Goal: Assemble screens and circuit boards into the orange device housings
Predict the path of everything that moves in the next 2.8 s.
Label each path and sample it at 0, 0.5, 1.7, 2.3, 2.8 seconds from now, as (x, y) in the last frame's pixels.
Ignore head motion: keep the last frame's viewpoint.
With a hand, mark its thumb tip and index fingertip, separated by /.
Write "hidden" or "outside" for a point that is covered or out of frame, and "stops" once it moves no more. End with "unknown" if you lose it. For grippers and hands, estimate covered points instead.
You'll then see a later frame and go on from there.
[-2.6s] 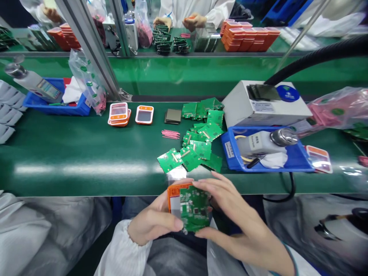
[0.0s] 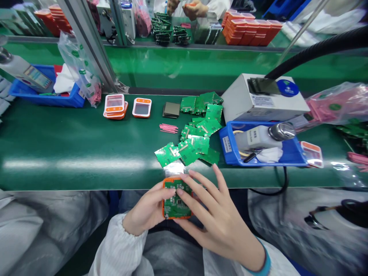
orange and white device housing: (177, 198) (177, 198) (181, 187) (183, 185) (191, 179)
left hand: (175, 197)/(185, 179) (172, 213)/(183, 171) (180, 208)/(172, 168) (183, 204)/(174, 169) (191, 200)/(182, 163)
right hand: (178, 213)/(177, 192) (180, 215)/(178, 197) (206, 178)/(169, 179) (204, 174)/(171, 173) (212, 168)/(180, 168)

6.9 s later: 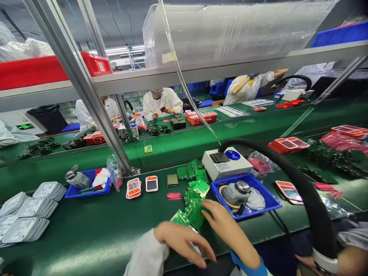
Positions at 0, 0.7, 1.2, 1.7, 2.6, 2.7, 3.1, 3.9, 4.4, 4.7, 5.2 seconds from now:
green circuit board: (179, 219) (179, 219) (183, 216) (185, 209) hidden hidden hidden hidden hidden hidden hidden
pile of green circuit boards: (194, 207) (198, 204) (198, 199) (201, 198) (204, 195) (201, 195) (196, 196) stops
grey LCD screen: (173, 179) (173, 179) (173, 179) (173, 179) (173, 179) (173, 179) (173, 179) (168, 180) (174, 236) (184, 252) (190, 254)
left hand: (208, 266)/(213, 259) (177, 207)/(176, 196) (183, 220)/(184, 202) (186, 212)/(183, 198) (193, 195)/(198, 191) (176, 192)/(180, 188) (166, 199)/(171, 195) (168, 196)/(176, 194) (154, 231)/(178, 215) (164, 243)/(197, 232) (178, 248)/(195, 232)
right hand: (202, 210)/(197, 206) (197, 224)/(184, 211) (202, 213)/(189, 205) (214, 212)/(205, 203) (212, 211)/(213, 205) (214, 212)/(213, 204) (174, 182)/(171, 171) (173, 188)/(167, 181) unknown

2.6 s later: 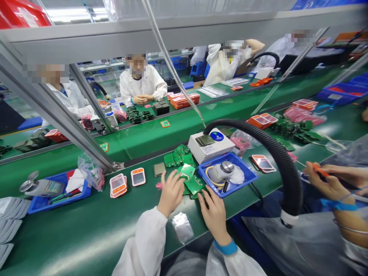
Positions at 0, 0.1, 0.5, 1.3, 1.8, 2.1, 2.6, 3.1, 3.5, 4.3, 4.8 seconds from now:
grey LCD screen: (159, 168) (159, 168) (159, 168) (154, 173) (165, 242) (177, 259) (183, 258) (182, 261) (184, 262) (174, 263) (167, 263)
left hand: (181, 185)/(185, 180) (164, 185)/(167, 180) (153, 193)/(159, 188) (156, 192)/(163, 187) (139, 251)/(167, 220) (151, 269)/(189, 237) (170, 268)/(187, 232) (173, 263)/(187, 244) (166, 254)/(188, 251) unknown
right hand: (200, 196)/(201, 190) (202, 197)/(201, 190) (161, 175)/(156, 163) (160, 182)/(153, 176) unknown

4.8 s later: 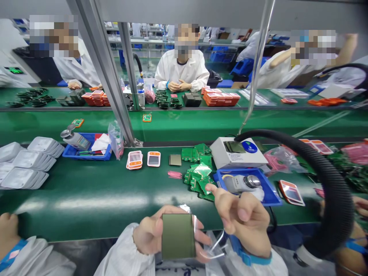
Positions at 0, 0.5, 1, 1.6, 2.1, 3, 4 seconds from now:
grey LCD screen: (178, 236) (170, 226) (157, 187) (160, 189) (161, 189) (161, 188) (168, 200)
clear protective film: (214, 244) (210, 211) (184, 212) (184, 213) (184, 213) (183, 212) (184, 218)
left hand: (161, 226)/(197, 221) (153, 219)/(189, 216) (149, 181)/(164, 182) (152, 177)/(168, 182) (153, 183)/(166, 182) (154, 184)/(167, 182) (158, 192)/(176, 192)
right hand: (222, 219)/(240, 220) (227, 196)/(238, 201) (191, 204)/(197, 207) (190, 206)/(192, 210) (191, 207)/(192, 211) (195, 208)/(195, 208) (188, 215)/(191, 196)

